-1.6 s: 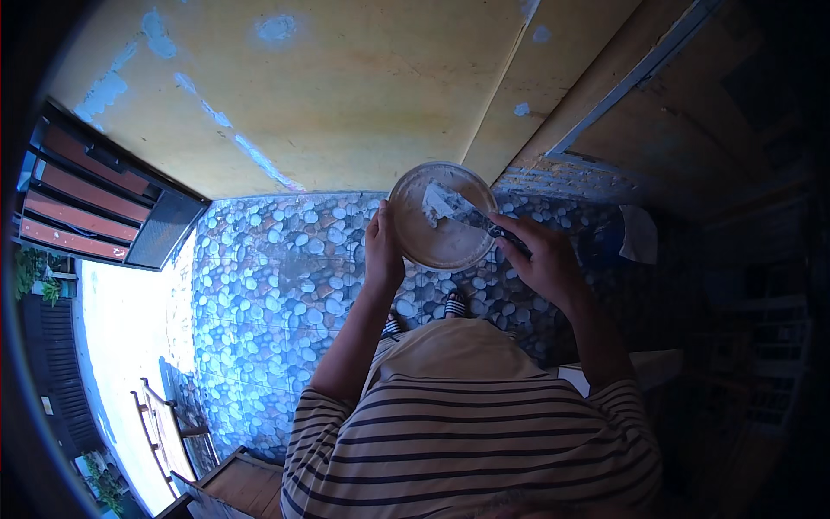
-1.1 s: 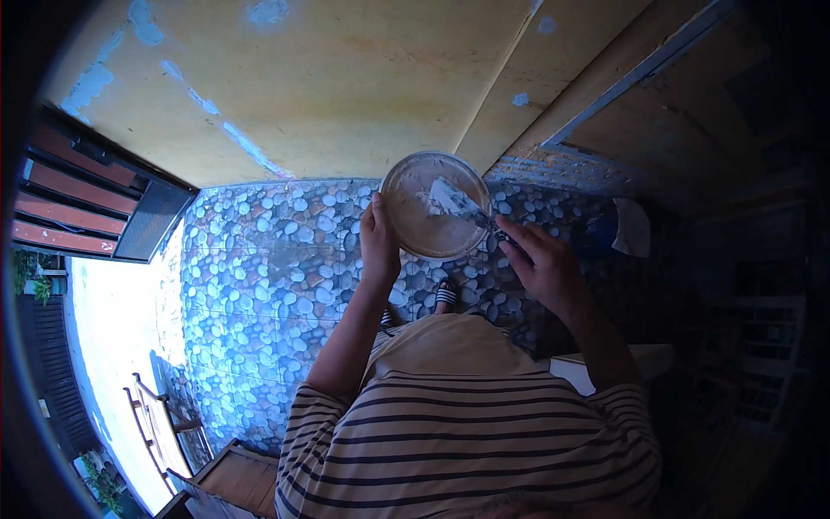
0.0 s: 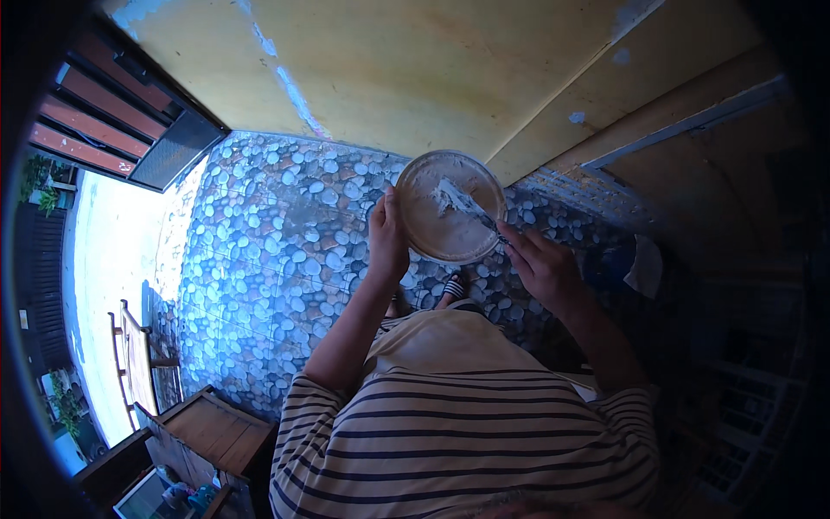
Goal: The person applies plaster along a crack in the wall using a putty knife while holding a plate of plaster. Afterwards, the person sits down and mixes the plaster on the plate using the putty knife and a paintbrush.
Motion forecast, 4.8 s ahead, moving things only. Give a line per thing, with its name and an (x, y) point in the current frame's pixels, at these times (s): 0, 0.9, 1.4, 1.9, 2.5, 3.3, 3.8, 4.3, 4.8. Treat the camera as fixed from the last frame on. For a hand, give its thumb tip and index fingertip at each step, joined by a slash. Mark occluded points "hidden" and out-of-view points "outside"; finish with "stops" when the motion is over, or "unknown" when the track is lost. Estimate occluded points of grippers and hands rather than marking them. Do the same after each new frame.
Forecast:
round white plaster plate: (450, 206) (336, 268) (326, 306) (312, 372) (315, 480) outside (342, 493) (333, 457) (327, 445)
black-handled putty knife: (477, 214) (365, 257) (349, 294) (320, 376) (314, 464) (357, 508) (341, 484) (336, 449) (334, 438)
left hand: (389, 189)/(414, 196) (293, 313)/(309, 290) (306, 358)/(309, 332) (310, 420)/(305, 396) (335, 508)/(326, 493) outside (356, 513)/(354, 504) (343, 475)/(340, 467) (330, 462)/(328, 454)
right hand: (512, 252)/(504, 224) (413, 256)/(382, 246) (389, 286)/(358, 281) (346, 364)/(308, 353) (277, 436)/(275, 420) (297, 448)/(298, 440) (302, 422)/(297, 419) (307, 401)/(306, 398) (305, 411)/(307, 408)

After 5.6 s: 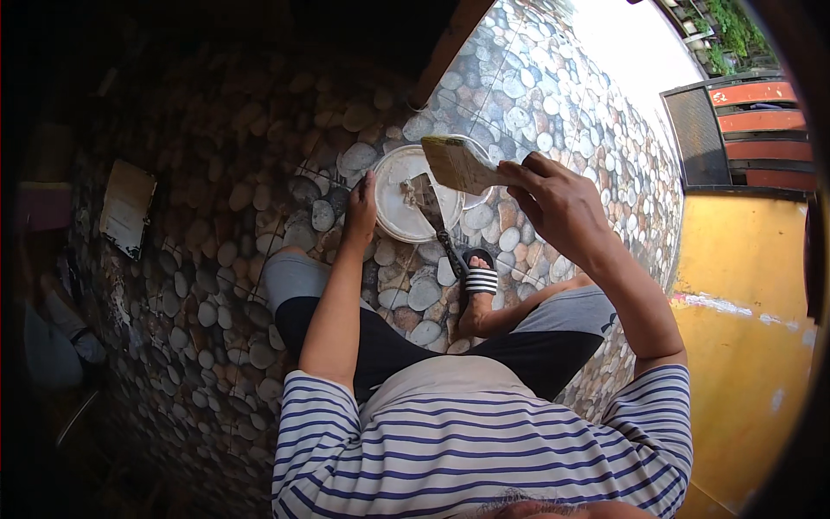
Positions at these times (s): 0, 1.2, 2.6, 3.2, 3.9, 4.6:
round white plaster plate: (415, 193) (384, 192) (414, 197) (381, 186) (433, 186) (803, 255)
black-handled putty knife: (440, 227) (411, 222) (435, 229) (410, 215) (490, 216) hidden
wide paintbrush: (467, 167) (464, 178) (445, 166) (468, 174) hidden hidden
left hand: (367, 174)/(378, 174) (334, 181)/(347, 180) (368, 175)/(379, 177) (332, 176)/(348, 176) (340, 188)/(367, 183) unknown
right hand: (517, 189)/(507, 169) (480, 183)/(480, 183) (488, 195)/(481, 179) (488, 172)/(487, 171) (542, 243)/(527, 236) unknown

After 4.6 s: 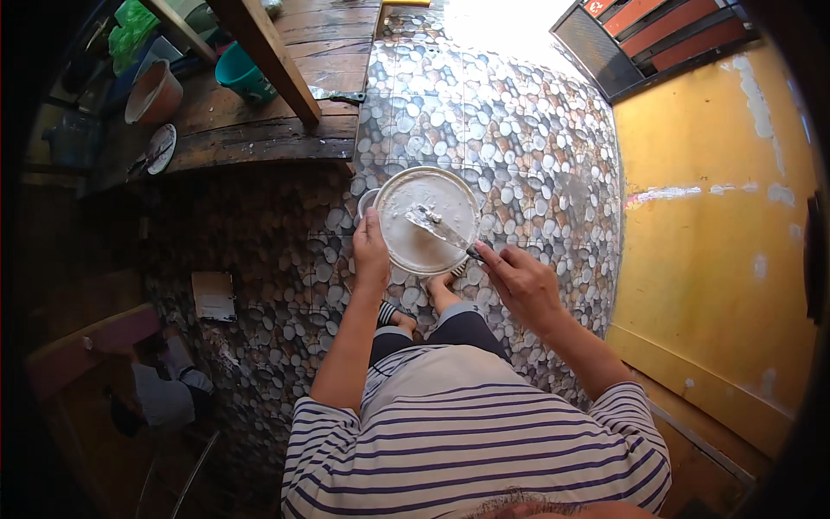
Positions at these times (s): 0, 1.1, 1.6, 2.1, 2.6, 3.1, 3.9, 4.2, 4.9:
round white plaster plate: (427, 221) (624, 214) (662, 209) (681, 205) (695, 238) (707, 279) (714, 312) (719, 308) (722, 312)
black-handled putty knife: (454, 239) (645, 243) (678, 235) (701, 231) (708, 262) (714, 300) (724, 327) stops
left hand: (370, 211)/(389, 207) (605, 171)/(608, 189) (653, 168)/(649, 186) (676, 168)/(671, 184) (695, 205)/(687, 218) (713, 248)/(705, 260) (724, 289)/(714, 295) (727, 285)/(718, 293) (729, 288)/(721, 297)
right hand: (491, 269)/(484, 243) (649, 283)/(657, 263) (675, 268)/(684, 251) (695, 258)/(706, 244) (703, 278)/(711, 272) (704, 318)/(716, 309) (720, 341)/(724, 337) stops

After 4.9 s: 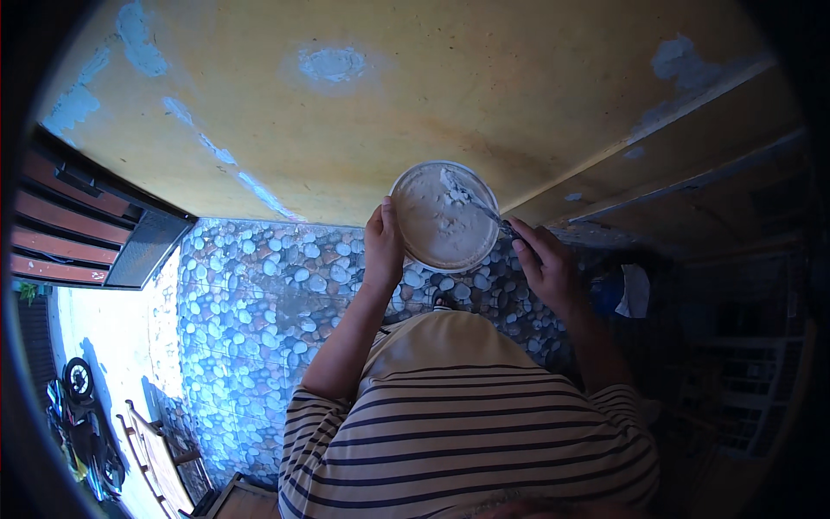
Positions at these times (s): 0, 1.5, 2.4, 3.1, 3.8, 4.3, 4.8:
round white plaster plate: (444, 215) (470, 209) (483, 217) (486, 223) (494, 220) (496, 221) (502, 213)
black-handled putty knife: (489, 213) (505, 237) (539, 229) (533, 243) (536, 237) (544, 240) (560, 229)
left hand: (385, 197)/(408, 206) (414, 186)/(432, 194) (430, 187)/(449, 201) (433, 193)/(453, 204) (444, 189)/(462, 201) (451, 187)/(468, 200) (450, 176)/(469, 190)
right hand: (518, 245)/(513, 219) (539, 274)/(527, 245) (566, 257)/(563, 234) (560, 281)/(556, 255) (558, 271)/(557, 246) (565, 275)/(565, 251) (581, 265)/(582, 242)

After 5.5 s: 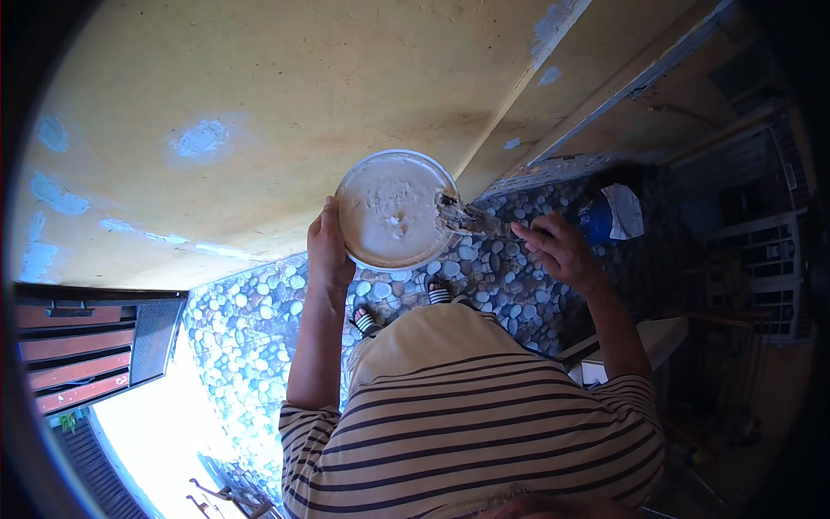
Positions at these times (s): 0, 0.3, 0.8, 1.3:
black-handled putty knife: (488, 224) (500, 231) (497, 208) (496, 221)
right hand: (531, 250)/(515, 227) (542, 255)/(527, 234) (539, 241)/(527, 212) (534, 249)/(521, 223)

